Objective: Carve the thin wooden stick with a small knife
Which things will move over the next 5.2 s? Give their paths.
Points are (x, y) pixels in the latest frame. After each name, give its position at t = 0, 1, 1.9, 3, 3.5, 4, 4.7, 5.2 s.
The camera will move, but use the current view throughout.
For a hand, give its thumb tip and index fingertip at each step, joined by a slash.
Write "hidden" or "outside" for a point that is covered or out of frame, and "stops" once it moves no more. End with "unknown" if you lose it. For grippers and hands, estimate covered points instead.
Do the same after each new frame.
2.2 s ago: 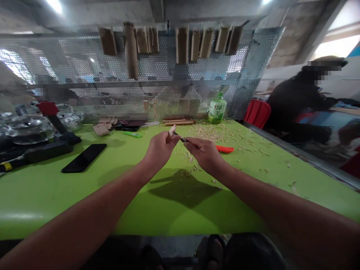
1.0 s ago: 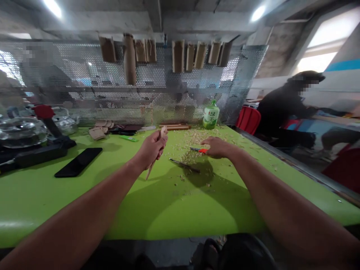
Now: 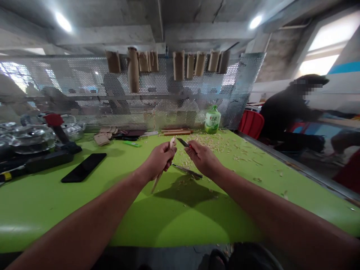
thin wooden stick: (165, 163) (164, 164) (164, 164) (169, 149) (171, 149) stops
orange utility knife: (189, 148) (185, 149) (184, 149) (183, 151) (183, 153) (184, 156) (186, 153) (187, 153)
left hand: (177, 148)/(175, 152) (178, 150)/(173, 154) (178, 149)/(174, 153) (177, 148)/(170, 157) (177, 150)/(170, 159) (177, 148)/(169, 155) (182, 150)/(176, 152) (183, 150)/(177, 152)

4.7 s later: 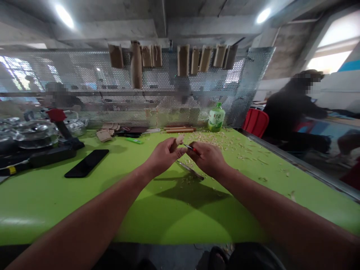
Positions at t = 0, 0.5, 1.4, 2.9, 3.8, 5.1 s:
orange utility knife: (193, 150) (193, 150) (191, 149) (189, 148) (194, 148) (187, 155)
left hand: (186, 148)/(180, 149) (187, 147)/(180, 149) (187, 147)/(176, 150) (186, 145)/(176, 152) (183, 146)/(178, 149) (187, 153)/(175, 158)
right hand: (186, 150)/(193, 156) (188, 151)/(193, 156) (191, 151)/(191, 152) (189, 149)/(189, 152) (186, 147)/(189, 147) (186, 158)/(189, 166)

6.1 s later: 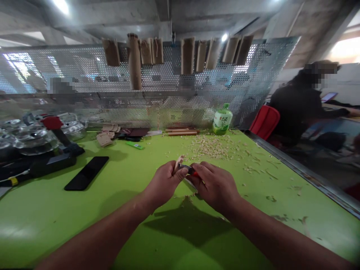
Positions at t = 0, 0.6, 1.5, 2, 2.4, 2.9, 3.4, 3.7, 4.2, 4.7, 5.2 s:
thin wooden stick: (177, 166) (170, 182) (170, 182) (170, 182) (170, 183) (170, 185) (170, 187) (171, 187) (172, 186) (173, 189) (171, 185)
orange utility knife: (193, 173) (199, 166) (195, 168) (195, 168) (195, 169) (195, 169) (197, 173) (195, 171) (197, 172) (199, 171) (199, 164)
left hand: (188, 168)/(181, 175) (184, 165)/(182, 165) (187, 168)/(186, 170) (184, 169)/(181, 179) (184, 170)/(179, 181) (183, 171)/(179, 183) (184, 173)/(181, 182) (185, 172)/(181, 182) (186, 172)/(183, 180) (188, 174)/(187, 180) (185, 168)/(185, 171)
right hand: (189, 174)/(190, 172) (194, 168)/(193, 170) (192, 169)/(198, 176) (192, 168)/(195, 175) (191, 168)/(196, 177) (190, 169)/(195, 178) (189, 169)/(196, 179) (190, 169)/(196, 177) (186, 168)/(194, 179) (187, 167)/(197, 178) (194, 164)/(198, 171)

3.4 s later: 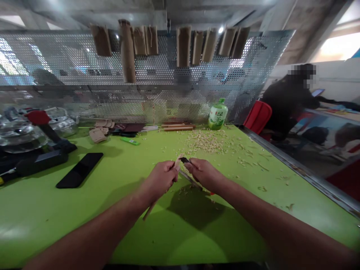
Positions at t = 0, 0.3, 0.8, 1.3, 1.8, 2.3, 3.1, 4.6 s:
thin wooden stick: (166, 181) (168, 181) (168, 180) (169, 183) (167, 179) (168, 181) (167, 182) (177, 159)
orange utility knife: (192, 167) (191, 165) (192, 166) (194, 165) (195, 158) (193, 160) (195, 168) (192, 163)
left hand: (180, 167)/(177, 176) (180, 166)/(177, 176) (182, 166)/(179, 174) (184, 168)/(183, 174) (181, 162)/(181, 165) (182, 164)/(183, 166) (184, 167)/(183, 174) (182, 162)/(184, 160)
right hand: (185, 164)/(192, 173) (186, 163)/(191, 171) (182, 162)/(189, 173) (183, 161)/(193, 171) (189, 158)/(193, 165) (188, 160)/(193, 167) (186, 162)/(190, 171) (186, 164)/(192, 169)

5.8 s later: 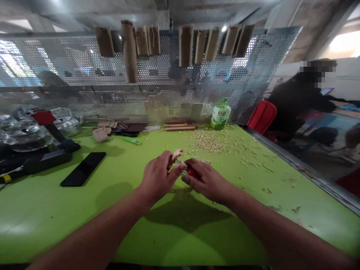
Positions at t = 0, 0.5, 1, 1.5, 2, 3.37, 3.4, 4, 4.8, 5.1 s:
orange utility knife: (190, 171) (191, 170) (191, 169) (198, 163) (191, 169) (191, 168) (191, 168) (194, 163) stops
left hand: (185, 163)/(173, 166) (185, 164)/(171, 166) (185, 163)/(171, 166) (184, 159)/(174, 162) (184, 163)/(173, 165) (182, 160)/(174, 168) (182, 160)/(174, 167) (185, 161)/(177, 165) (182, 162)/(180, 168) (181, 161)/(179, 169)
right hand: (181, 176)/(184, 173) (185, 174)/(187, 177) (186, 170)/(188, 173) (189, 166)/(190, 163) (185, 171)/(185, 173) (185, 170)/(190, 172) (184, 170)/(189, 172) (188, 165)/(189, 167) stops

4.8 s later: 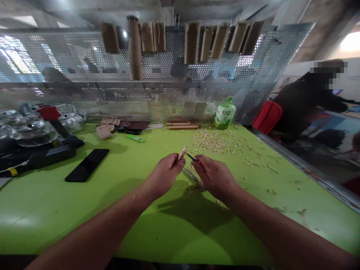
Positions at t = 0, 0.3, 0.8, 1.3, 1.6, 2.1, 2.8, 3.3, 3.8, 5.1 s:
thin wooden stick: (180, 157) (180, 157) (180, 158) (179, 161) (180, 161) (178, 157) (180, 154) (180, 155) (180, 155) (171, 178)
orange utility knife: (197, 161) (198, 161) (197, 161) (197, 164) (198, 169) (203, 168) (198, 163) (195, 162) (194, 163) (202, 158)
left hand: (186, 161)/(183, 166) (185, 160)/(183, 167) (185, 162)/(179, 172) (184, 164)/(175, 173) (185, 164)/(177, 173) (183, 160)/(178, 168) (190, 160)/(187, 156) (189, 162)/(181, 162) (189, 161)/(177, 166) (185, 160)/(185, 165)
right hand: (193, 162)/(195, 167) (193, 163)/(195, 167) (193, 163)/(197, 168) (190, 165)/(196, 173) (189, 165)/(197, 175) (195, 159)/(198, 170) (190, 164)/(193, 167) (189, 165)/(195, 172) (187, 167)/(195, 170) (196, 158)/(200, 165)

